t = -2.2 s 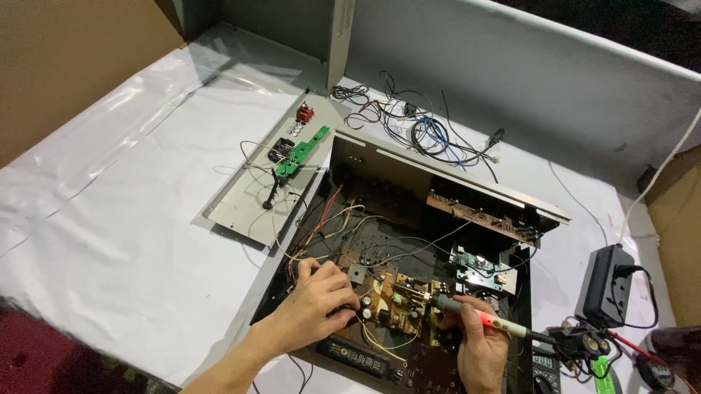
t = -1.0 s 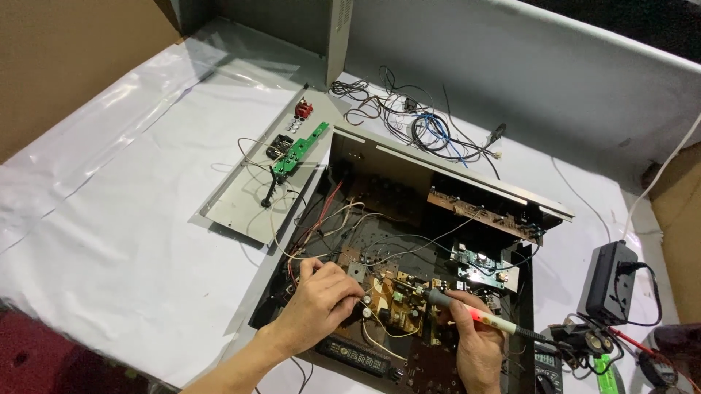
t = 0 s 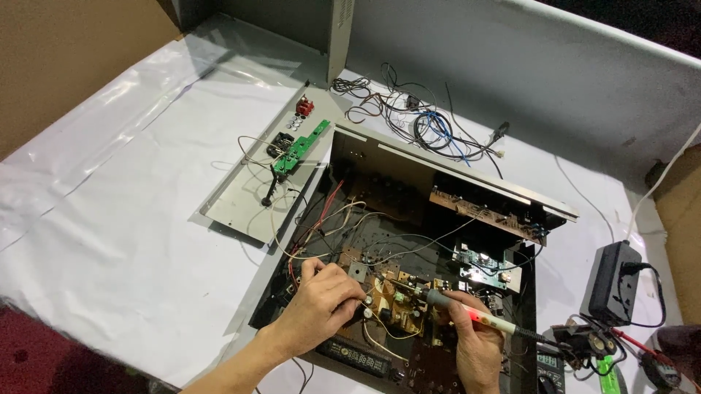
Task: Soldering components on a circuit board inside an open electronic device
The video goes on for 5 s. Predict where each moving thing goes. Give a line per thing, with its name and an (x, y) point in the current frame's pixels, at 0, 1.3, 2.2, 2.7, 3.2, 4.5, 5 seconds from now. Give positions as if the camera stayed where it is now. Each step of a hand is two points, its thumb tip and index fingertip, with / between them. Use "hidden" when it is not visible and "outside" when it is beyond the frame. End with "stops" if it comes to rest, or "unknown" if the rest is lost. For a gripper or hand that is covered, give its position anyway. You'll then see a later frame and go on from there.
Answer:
soldering iron with grey grip and red light: (461, 308) (467, 307) (484, 311) stops
thin cream-white wire: (328, 232) (328, 232) (315, 239) (316, 237) (322, 232) (334, 232) (327, 234)
left hand: (360, 299)/(361, 302) (359, 299)/(361, 303) (301, 275)/(301, 275) (288, 263)/(289, 264) (312, 258)/(313, 252) (315, 260)/(319, 261) (308, 264)/(310, 258)
right hand: (453, 304)/(445, 294) (464, 301)/(455, 293) (482, 298)/(470, 299) (481, 298)/(469, 298) (480, 296)/(465, 296) (485, 304)/(469, 299) (482, 302)/(472, 300)

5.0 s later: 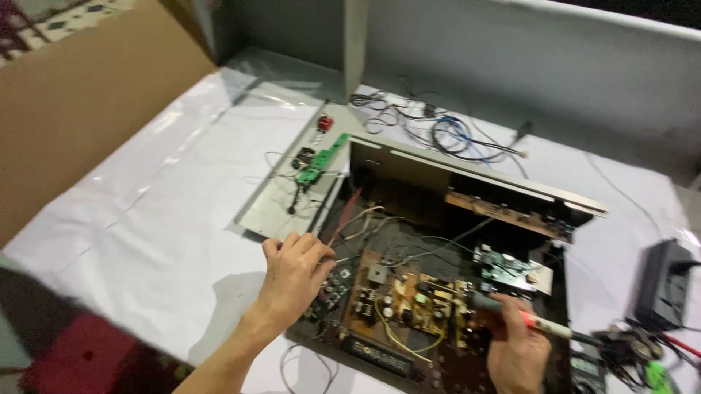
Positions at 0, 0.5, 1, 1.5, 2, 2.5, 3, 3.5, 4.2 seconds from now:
soldering iron with grey grip and red light: (509, 311) (507, 309) (507, 310) (507, 308) (506, 309) (505, 312) (499, 311) (489, 308) (517, 312)
thin cream-white wire: (348, 238) (337, 240) (339, 239) (341, 239) (341, 238) (361, 229) (364, 226) (365, 226) (374, 224)
left hand: (330, 264)/(332, 259) (317, 273)/(306, 282) (321, 269)/(313, 284) (316, 258)/(304, 277) (316, 269)/(312, 285) (362, 281)/(358, 278) (389, 277)/(387, 276) (392, 275)/(388, 276) (384, 266)/(386, 265)
right hand: (506, 302)/(496, 300) (507, 296)/(498, 296) (504, 297)/(493, 298) (504, 296)/(493, 297) (505, 295)/(495, 295) (505, 303)/(493, 299) (497, 304)/(487, 297) (482, 302)/(473, 293) (515, 305)/(505, 298)

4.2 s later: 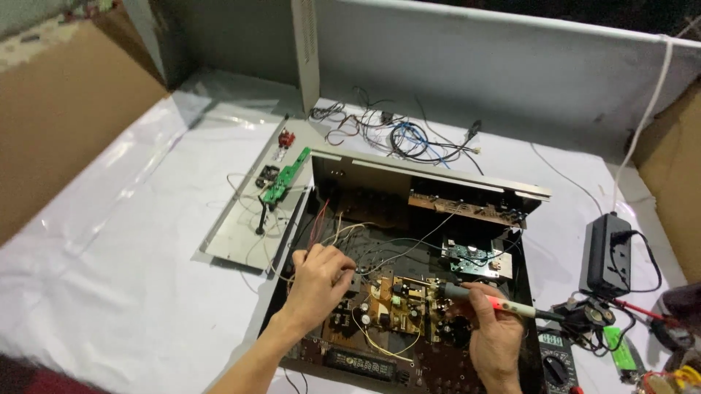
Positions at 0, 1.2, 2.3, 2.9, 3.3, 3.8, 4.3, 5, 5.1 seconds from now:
soldering iron with grey grip and red light: (480, 298) (575, 307) (557, 307) (528, 309) (562, 316) (492, 303) (467, 296) (450, 292) (450, 291)
thin cream-white wire: (338, 233) (354, 227) (340, 230) (343, 231) (343, 231) (347, 229) (339, 233) stops
left hand: (352, 273)/(353, 272) (363, 266)/(356, 255) (369, 269)/(369, 268) (416, 338)/(406, 325) (412, 287)/(405, 288) (371, 268)/(365, 268) (372, 307)/(362, 305) (368, 264)/(359, 266) (369, 264)/(360, 268)
right hand: (477, 292)/(468, 287) (578, 298)/(561, 292) (564, 304)/(545, 297) (530, 299)/(520, 303) (566, 306)/(550, 309) (492, 295)/(483, 295) (464, 287)/(459, 288) (445, 286)/(439, 285) (444, 287)/(440, 284)

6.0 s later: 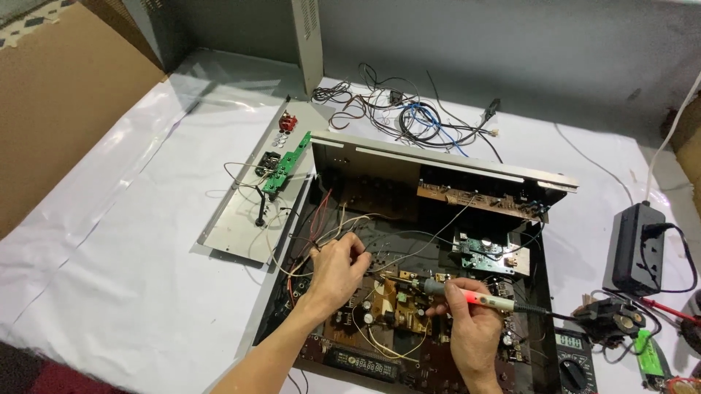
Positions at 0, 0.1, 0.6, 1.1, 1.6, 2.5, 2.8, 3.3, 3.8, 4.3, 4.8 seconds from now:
soldering iron with grey grip and red light: (458, 293) (454, 293) (452, 293) (458, 296) (458, 296) (456, 295) (452, 295) (452, 295) (453, 295) (459, 295) (484, 302)
right hand: (450, 287)/(446, 286) (448, 288)/(444, 286) (446, 289)/(443, 286) (452, 289)/(447, 288) (451, 289)/(447, 288) (448, 290)/(444, 289) (445, 291)/(441, 288) (445, 289)/(442, 287) (447, 291)/(443, 289) (452, 288)/(448, 288) (479, 294)/(474, 292)

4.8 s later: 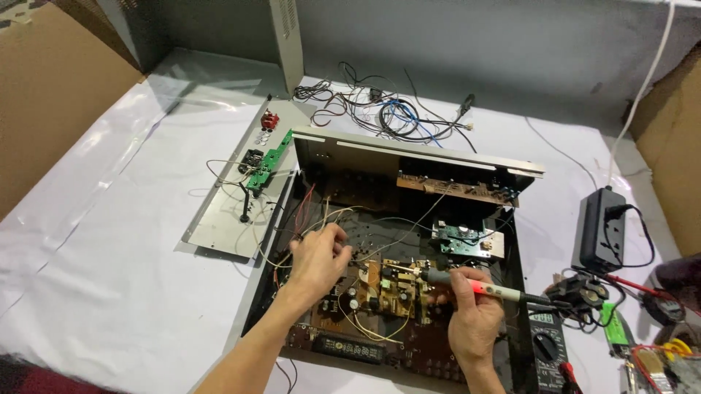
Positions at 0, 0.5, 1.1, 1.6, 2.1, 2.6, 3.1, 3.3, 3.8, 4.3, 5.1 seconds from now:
soldering iron with grey grip and red light: (461, 282) (486, 286) (546, 298) (508, 292) (506, 296) (496, 293) stops
left hand: (351, 248)/(346, 241) (373, 304)/(374, 298) (372, 307)/(376, 300) (378, 304)/(376, 295) (411, 323)/(394, 314) (399, 319)/(391, 316) (398, 298)/(394, 302) (397, 294)/(391, 298) stops
right hand: (456, 275)/(452, 274) (482, 277)/(477, 279) (542, 286)/(537, 288) (504, 282)/(495, 284) (510, 284)/(495, 287) (494, 281)/(482, 288) (493, 281)/(479, 291) (492, 281)/(478, 292) (490, 281)/(476, 291) (489, 280)/(475, 291) (493, 281)/(481, 292)

